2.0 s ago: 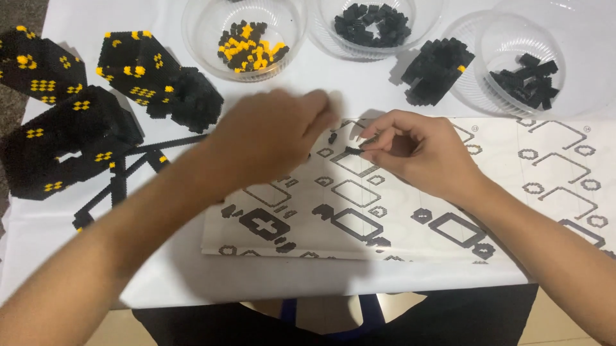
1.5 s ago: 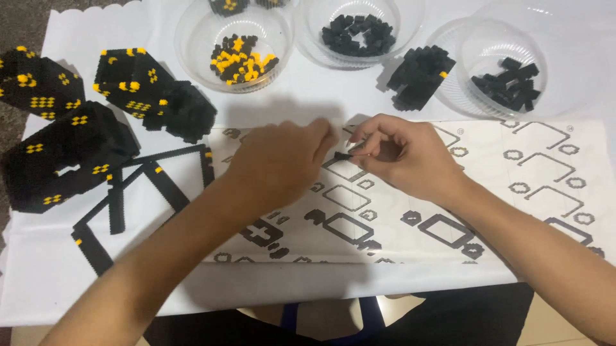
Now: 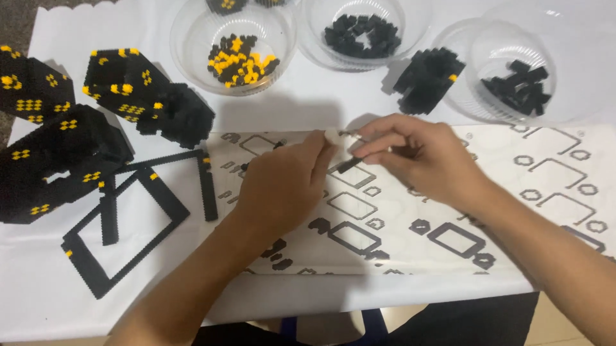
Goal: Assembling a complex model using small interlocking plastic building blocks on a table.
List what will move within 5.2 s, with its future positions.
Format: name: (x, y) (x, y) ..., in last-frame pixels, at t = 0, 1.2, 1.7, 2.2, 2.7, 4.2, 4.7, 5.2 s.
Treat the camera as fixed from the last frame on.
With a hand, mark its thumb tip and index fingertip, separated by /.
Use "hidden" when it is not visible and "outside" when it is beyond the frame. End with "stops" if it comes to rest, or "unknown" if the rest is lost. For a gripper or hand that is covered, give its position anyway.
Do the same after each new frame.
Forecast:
small white plastic hammer tool: (333, 140) (338, 157) (354, 165) (354, 170) (351, 155) (350, 152) (313, 112) (295, 120)
left hand: (328, 151)/(321, 151) (337, 165)/(327, 172) (342, 176)/(339, 172) (341, 179)/(342, 169) (343, 165)/(335, 159) (344, 158)/(337, 154) (305, 122)/(294, 143) (287, 136)/(287, 123)
right hand: (365, 159)/(352, 136) (361, 191)/(355, 141) (350, 185)/(346, 132) (349, 182)/(344, 132) (355, 187)/(347, 135) (353, 186)/(347, 135) (352, 186)/(344, 142) (355, 179)/(343, 163)

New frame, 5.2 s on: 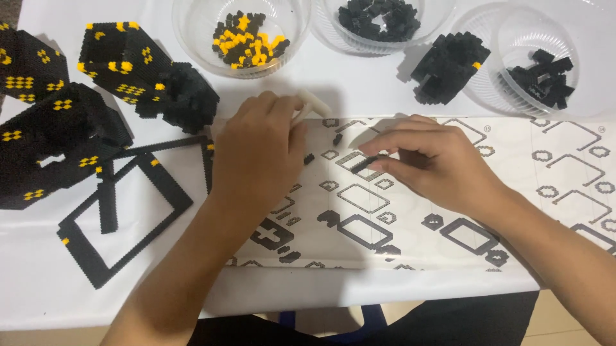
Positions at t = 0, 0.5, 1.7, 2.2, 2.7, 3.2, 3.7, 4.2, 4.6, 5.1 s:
small white plastic hammer tool: (306, 106) (310, 124) (238, 178) stops
short black block strip: (364, 164) (364, 153) hidden (314, 92) (329, 119) (329, 127) (337, 134) (346, 140) (348, 142) (352, 138)
tiny black block: hidden hidden hidden (369, 123) (379, 115) (377, 118) (368, 131) (367, 138) (366, 140) (370, 136)
left hand: (298, 123)/(297, 109) (309, 130)/(298, 123) (277, 74)/(282, 77) (299, 91)/(319, 89) (343, 123)/(346, 113) (349, 137)/(348, 113) (356, 143)/(342, 129) (362, 149)/(338, 133) (364, 151)/(343, 128) (362, 151)/(344, 124)
right hand: (370, 170)/(358, 154) (377, 159)/(374, 139) (324, 39)/(311, 42) (375, 119)/(369, 128) (389, 117)/(375, 109) (388, 121)/(374, 113) (380, 139)/(369, 122) (375, 147)/(364, 131) (378, 148)/(370, 137) (381, 142)/(375, 132)

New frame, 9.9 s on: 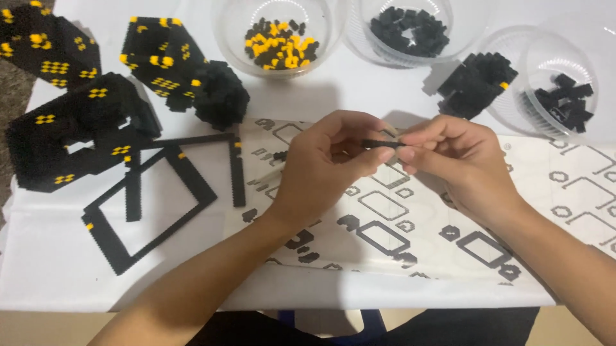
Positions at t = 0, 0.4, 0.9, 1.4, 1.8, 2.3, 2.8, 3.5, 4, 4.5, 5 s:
short black block strip: (379, 144) (381, 143) (349, 154) (355, 187) (354, 190) (355, 190) (355, 191) (355, 193) (356, 195) (377, 139) (371, 141)
left hand: (387, 153)/(383, 132) (388, 153)/(386, 139) (375, 160)/(385, 159) (369, 178)/(374, 185) (370, 180)/(380, 183) (372, 181)/(381, 184) (369, 179)/(380, 187) (371, 182)/(382, 185) (373, 181)/(383, 190) (385, 149)/(378, 129) (379, 150)/(375, 131)
right hand: (405, 154)/(405, 145) (404, 156)/(404, 143) (403, 151)/(404, 142) (403, 148)/(404, 141) (404, 148)/(404, 140) (403, 149)/(404, 141) (403, 148)/(403, 142) (404, 149)/(403, 141) (404, 149)/(402, 143) (408, 144)/(401, 132) (404, 153)/(403, 132)

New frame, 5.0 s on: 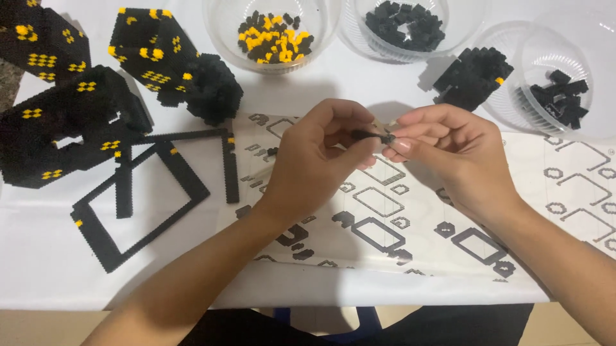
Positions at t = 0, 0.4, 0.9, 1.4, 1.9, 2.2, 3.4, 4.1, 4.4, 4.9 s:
small white plastic hammer tool: (256, 177) (256, 177) (256, 177) (256, 177) (335, 130) (359, 123) (387, 145) stops
short black block strip: (366, 136) (366, 136) (364, 137) (365, 139) (375, 171) (376, 159) (386, 166) (387, 167) (388, 168) (379, 166)
left hand: (374, 144)/(370, 126) (375, 145)/(370, 127) (374, 145)/(370, 131) (371, 146)/(365, 129) (340, 138)/(322, 126) (354, 129)/(348, 131) (363, 160)/(381, 147) (359, 162)/(373, 147) (366, 166)/(380, 149) (368, 161)/(383, 146)
right hand: (400, 148)/(399, 126) (399, 149)/(398, 126) (397, 149)/(394, 127) (394, 150)/(388, 123) (374, 169)/(368, 143) (376, 174)/(373, 135) (392, 173)/(380, 129) stops

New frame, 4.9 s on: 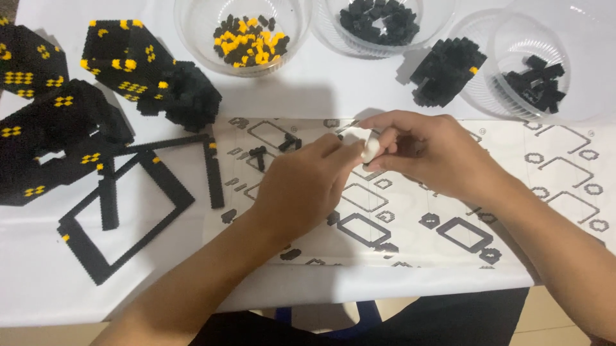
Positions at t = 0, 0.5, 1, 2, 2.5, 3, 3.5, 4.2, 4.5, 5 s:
small white plastic hammer tool: (364, 145) (297, 115) (285, 116) (237, 129) stops
short black block strip: (359, 163) (349, 161) (345, 160) (275, 63) (305, 82) (322, 106) (344, 124) stops
tiny black block: hidden hidden hidden (289, 147) (327, 143) (384, 112) (377, 126) (379, 128) stops
left hand: (347, 159)/(362, 144) (289, 121)/(293, 106) (271, 121)/(282, 95) (254, 69)/(250, 62) (278, 78)/(289, 74) (325, 114)/(315, 102) (349, 133)/(346, 118) (352, 137)/(348, 122) stops
right hand: (372, 170)/(357, 129) (362, 168)/(350, 139) (363, 165)/(355, 135) (291, 155)/(286, 136) (335, 147)/(325, 143) (396, 121)/(389, 99) (394, 134)/(391, 120) (394, 138)/(391, 123) stops

